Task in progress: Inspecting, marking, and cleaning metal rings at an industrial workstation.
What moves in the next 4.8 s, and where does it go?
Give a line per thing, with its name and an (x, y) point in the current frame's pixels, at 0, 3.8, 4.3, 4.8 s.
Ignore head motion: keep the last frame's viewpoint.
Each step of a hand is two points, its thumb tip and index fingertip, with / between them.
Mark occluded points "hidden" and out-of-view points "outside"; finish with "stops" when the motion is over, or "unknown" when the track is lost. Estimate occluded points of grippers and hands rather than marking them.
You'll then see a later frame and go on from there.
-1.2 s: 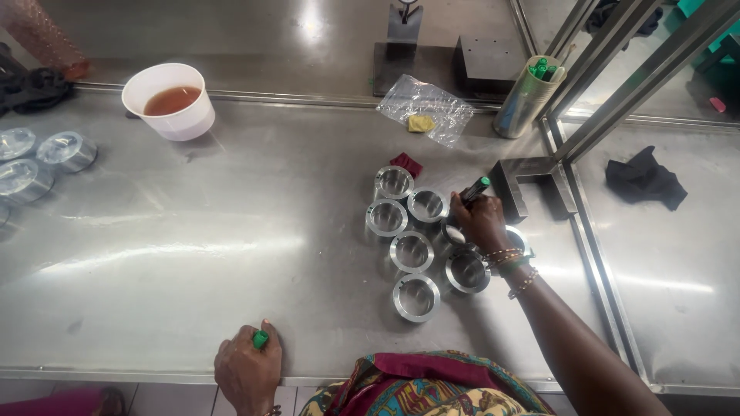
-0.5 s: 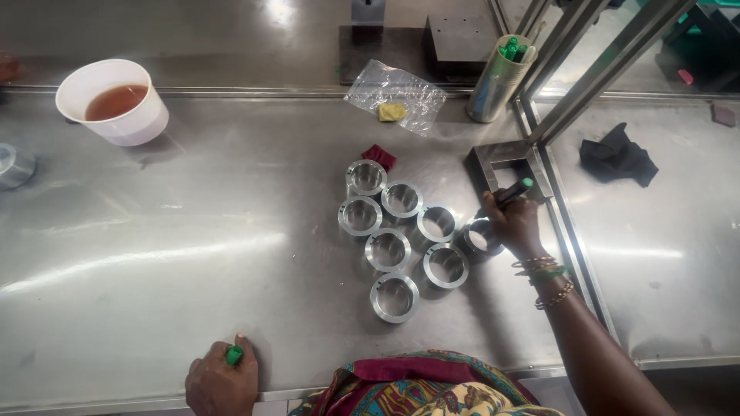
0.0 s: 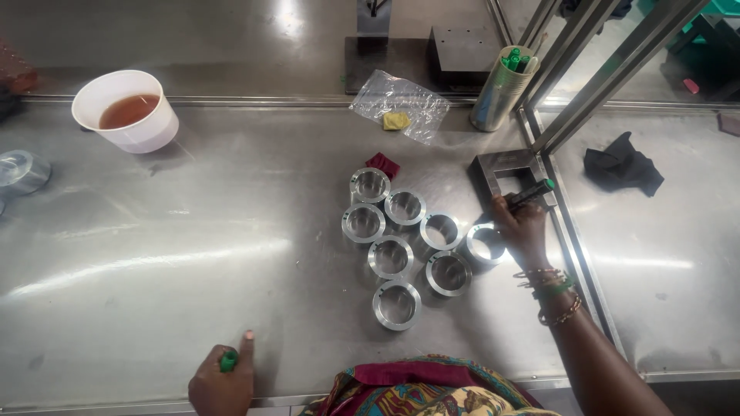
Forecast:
black and green marker pen: (526, 195) (441, 149) stops
green marker cap: (228, 361) (439, 127) stops
dark red cloth: (383, 164) (395, 165) (385, 159) (269, 154)
right hand: (491, 200)/(490, 221) (409, 182)/(404, 161) (399, 148)/(393, 148) (292, 116)/(284, 124)

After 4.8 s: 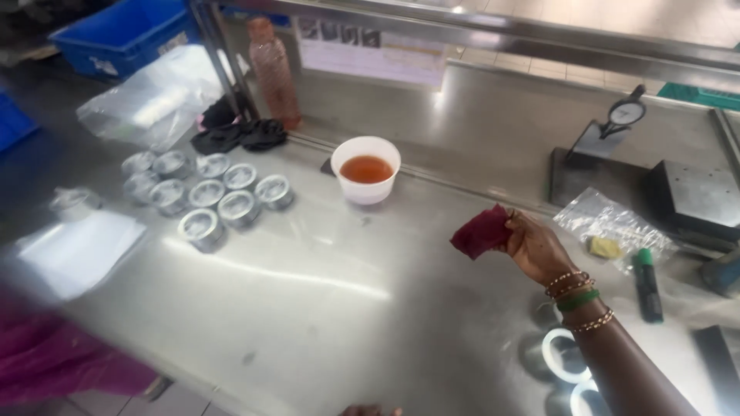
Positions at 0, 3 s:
dark red cloth: (481, 232) (529, 234)
right hand: (516, 206)/(504, 211) (540, 225)/(535, 221)

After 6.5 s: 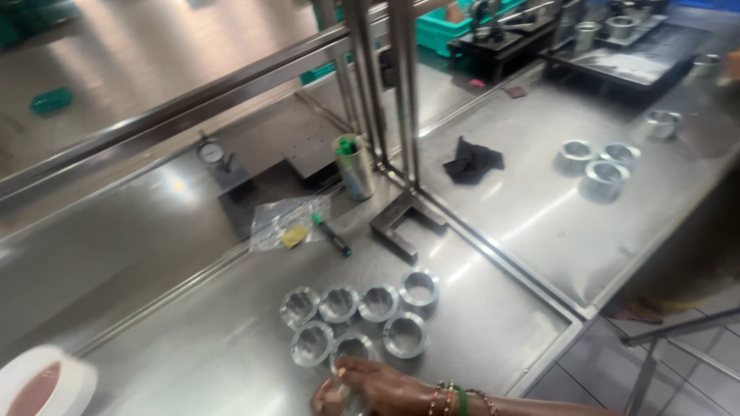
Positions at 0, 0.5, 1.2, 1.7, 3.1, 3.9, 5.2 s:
dark red cloth: hidden (420, 328) (423, 330) hidden (385, 361) (392, 350) hidden
shiny metal ring: (350, 404) outside outside stops
shiny metal ring: (353, 350) (353, 350) (379, 357) (356, 389) outside stops
shiny metal ring: (312, 343) (312, 343) (312, 343) (312, 343) (359, 375) (303, 407) outside
shiny metal ring: (301, 306) (301, 306) (301, 306) (301, 306) (301, 306) (301, 306) (363, 405)
left hand: (367, 399)/(352, 383) outside (397, 372)/(347, 339) (378, 405)/(335, 389) (372, 393)/(341, 357) (332, 403)/(287, 386) (340, 387)/(346, 399)
right hand: (338, 373)/(333, 365) (416, 331)/(409, 313) (422, 321)/(409, 312) (351, 359)/(338, 373) (379, 345)/(366, 339) (384, 331)/(374, 331) (357, 365)/(348, 377)

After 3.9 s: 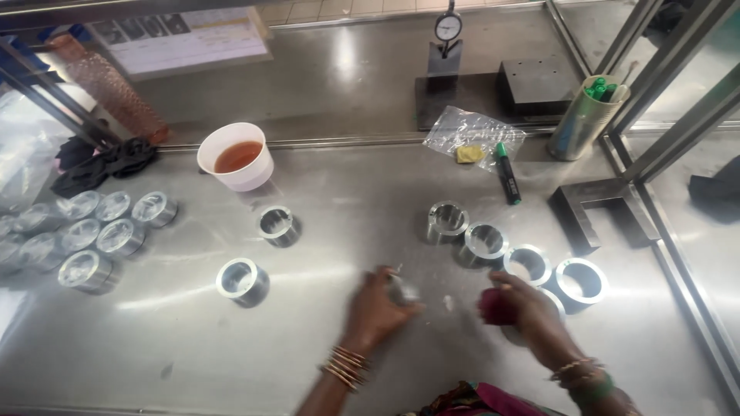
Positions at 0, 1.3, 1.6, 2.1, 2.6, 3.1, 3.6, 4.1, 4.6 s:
dark red cloth: (497, 306) hidden hidden (585, 317) (534, 306) (532, 318) (531, 330) (627, 314) hidden
shiny metal ring: (401, 292) (313, 265) stops
shiny metal ring: (446, 222) (456, 327) (461, 314) (329, 222) stops
shiny metal ring: (483, 245) (483, 245) (483, 245) (483, 245) (482, 263) (464, 323) (404, 318) (283, 314) (283, 314)
shiny metal ring: (541, 312) (541, 312) (541, 312) (541, 312) (541, 312) (541, 312) (541, 312) (558, 318) (501, 325)
left hand: (422, 307)/(392, 270) (435, 301)/(429, 313) (464, 297)/(452, 285) (408, 233)/(391, 193) (489, 286)/(475, 255) (437, 297)/(428, 306) (412, 335)/(383, 298) (572, 348)/(528, 284) (492, 354)/(485, 294)
right hand: (503, 286)/(489, 280) (463, 295)/(445, 298) (468, 291)/(455, 277) (606, 301)/(587, 289) (547, 296)/(535, 282) (475, 287)/(455, 292) (550, 310)/(530, 302) (644, 301)/(645, 281) (511, 303)/(492, 295)

